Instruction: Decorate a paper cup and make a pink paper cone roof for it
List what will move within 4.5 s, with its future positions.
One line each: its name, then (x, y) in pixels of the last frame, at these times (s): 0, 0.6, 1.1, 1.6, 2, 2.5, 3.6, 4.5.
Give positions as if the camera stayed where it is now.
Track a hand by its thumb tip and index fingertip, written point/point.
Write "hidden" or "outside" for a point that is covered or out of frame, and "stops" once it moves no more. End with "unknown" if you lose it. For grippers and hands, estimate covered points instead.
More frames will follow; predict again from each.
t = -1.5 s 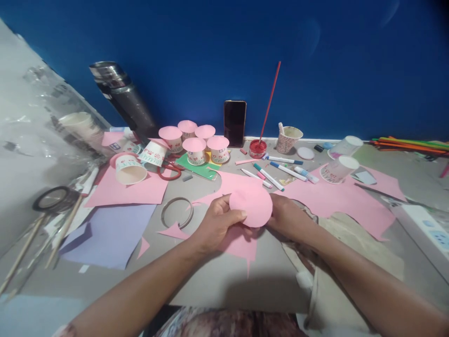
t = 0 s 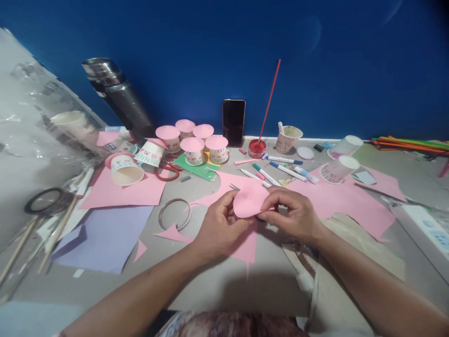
left hand: (256, 220)/(250, 196) (246, 212)/(248, 209) (248, 210)/(244, 215) (247, 208)/(241, 214) (247, 208)/(236, 212) (249, 206)/(236, 196) (254, 210)/(238, 197) (256, 210)/(240, 199)
right hand: (259, 210)/(264, 213) (267, 203)/(261, 203) (263, 203)/(271, 212) (260, 208)/(269, 213) (263, 206)/(270, 212) (264, 205)/(269, 202) (259, 209)/(260, 200) (258, 210)/(256, 202)

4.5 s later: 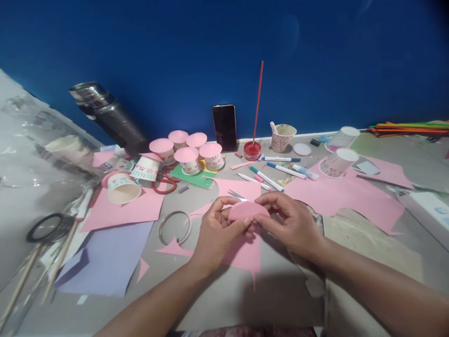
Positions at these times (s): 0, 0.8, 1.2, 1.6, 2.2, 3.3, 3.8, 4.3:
pink paper circle: (248, 212) (249, 216) (258, 222) (243, 204) (246, 208) (247, 209) (247, 210) (252, 210)
left hand: (255, 217)/(238, 206) (239, 207)/(254, 215) (254, 226)/(248, 232) (248, 213)/(244, 214) (250, 213)/(246, 217) (253, 216)/(250, 226) (252, 215)/(250, 226) (248, 212)/(248, 227)
right hand: (258, 215)/(255, 207) (261, 213)/(255, 211) (264, 206)/(255, 195) (251, 223)/(252, 196) (253, 223)/(250, 210) (254, 221)/(263, 227) (252, 221)/(257, 227) (257, 221)/(268, 231)

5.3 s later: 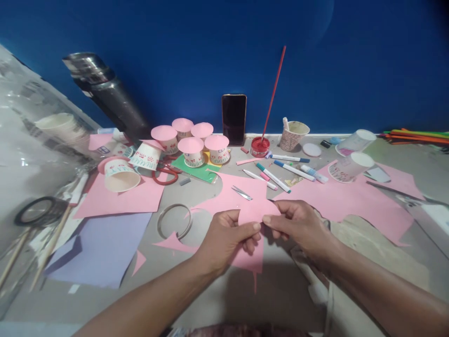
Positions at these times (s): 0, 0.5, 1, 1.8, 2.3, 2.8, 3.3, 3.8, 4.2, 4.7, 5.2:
pink paper circle: (258, 213) (257, 214) (257, 218) (256, 221) (253, 215) (251, 211) (254, 212) (254, 211) (243, 207) (228, 192) (215, 184)
black-handled scissors: (250, 198) (250, 198) (250, 198) (250, 198) (250, 198) (250, 198) (250, 198) (250, 198) (263, 211) (261, 202) (256, 208)
left hand: (265, 224)/(258, 232) (264, 226)/(258, 232) (261, 230)/(256, 233) (258, 232)/(254, 238) (259, 224)/(252, 231) (257, 222)/(250, 226) (250, 205)/(252, 218) (256, 216)/(250, 227) (241, 214)/(238, 216) (222, 196)/(218, 196) (212, 187)/(206, 180)
right hand: (261, 220)/(271, 230) (264, 226)/(266, 231) (266, 230)/(261, 232) (268, 231)/(257, 217) (267, 212)/(263, 208) (266, 211)/(265, 206) (268, 212)/(264, 218) (270, 210)/(265, 216) (266, 208)/(267, 205) (271, 209)/(273, 211) (262, 227)/(264, 227)

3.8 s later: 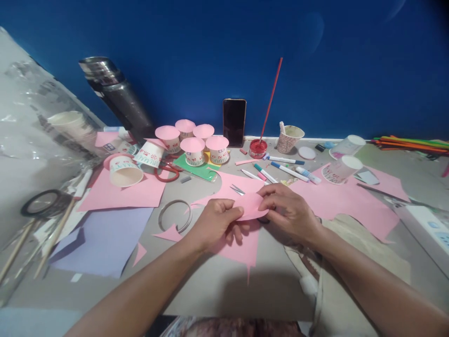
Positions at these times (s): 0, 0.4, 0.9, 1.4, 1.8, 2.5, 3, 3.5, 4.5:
pink paper circle: (250, 207) (240, 204) (226, 189) (214, 180) (220, 186) (222, 187) (223, 188) (226, 192) (229, 194)
black-handled scissors: (244, 194) (259, 207) (258, 199) (255, 203) (249, 212) stops
left hand: (252, 210)/(246, 221) (238, 209)/(235, 212) (221, 193)/(217, 193) (212, 183)/(206, 177) (217, 188)/(212, 180) (221, 189)/(214, 181) (224, 188)/(222, 191) (226, 194)/(216, 203) (227, 198)/(215, 206)
right hand: (266, 206)/(260, 212) (262, 206)/(263, 203) (267, 206)/(269, 209) (257, 220)/(259, 223) (250, 236)/(258, 234) (245, 231)/(264, 236) (245, 232)/(266, 237) (246, 232)/(264, 238) (250, 229)/(259, 241)

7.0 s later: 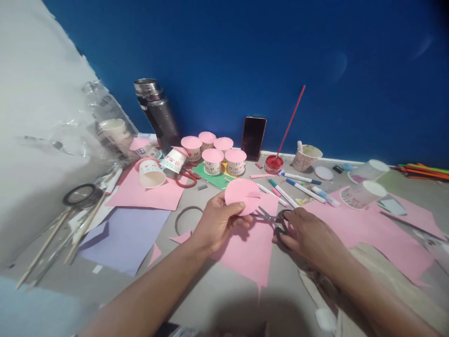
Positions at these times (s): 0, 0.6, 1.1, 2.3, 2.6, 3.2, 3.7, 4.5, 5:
pink paper circle: (243, 197) (247, 204) (246, 206) (265, 228) (265, 229) (268, 238) (268, 241) (267, 244) (269, 245)
black-handled scissors: (272, 219) (280, 227) (279, 223) stops
left hand: (251, 205)/(245, 200) (258, 215)/(249, 216) (264, 219)/(258, 220) (260, 220)/(257, 214) (257, 221)/(262, 213) (267, 227)/(259, 230) (268, 230)/(265, 226) (269, 231)/(259, 238) (270, 232)/(261, 237)
right hand: (286, 231)/(286, 229) (291, 234)/(285, 228) (273, 227)/(272, 225) (277, 223)/(272, 227) (277, 224)/(268, 227) (274, 226)/(273, 236) (271, 230)/(271, 239) stops

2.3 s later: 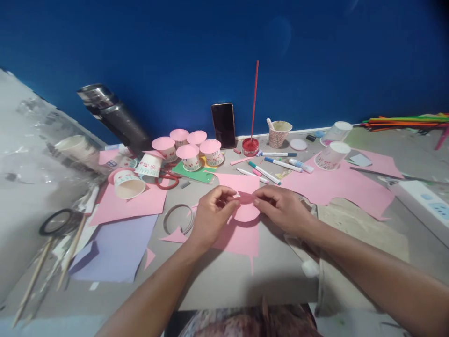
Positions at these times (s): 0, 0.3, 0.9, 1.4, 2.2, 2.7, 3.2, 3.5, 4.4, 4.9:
pink paper circle: (246, 207) (246, 208) (249, 215) (250, 218) (250, 220) (251, 222) (248, 216) (249, 207) (235, 202) (232, 195)
left hand: (240, 201)/(237, 197) (237, 203)/(241, 194) (246, 206)/(240, 210) (248, 208)/(246, 206) (248, 209)/(241, 217) (249, 209)/(243, 216) (244, 206)/(240, 212) (248, 203)/(243, 200) (246, 198)/(242, 206) (234, 196)/(239, 198)
right hand: (256, 199)/(252, 205) (256, 201)/(249, 205) (254, 204)/(255, 212) (252, 208)/(254, 216) (253, 207)/(251, 212) (254, 209)/(252, 215) (256, 205)/(261, 212) (259, 197)/(263, 204) (267, 186)/(266, 195) (306, 167)/(306, 170)

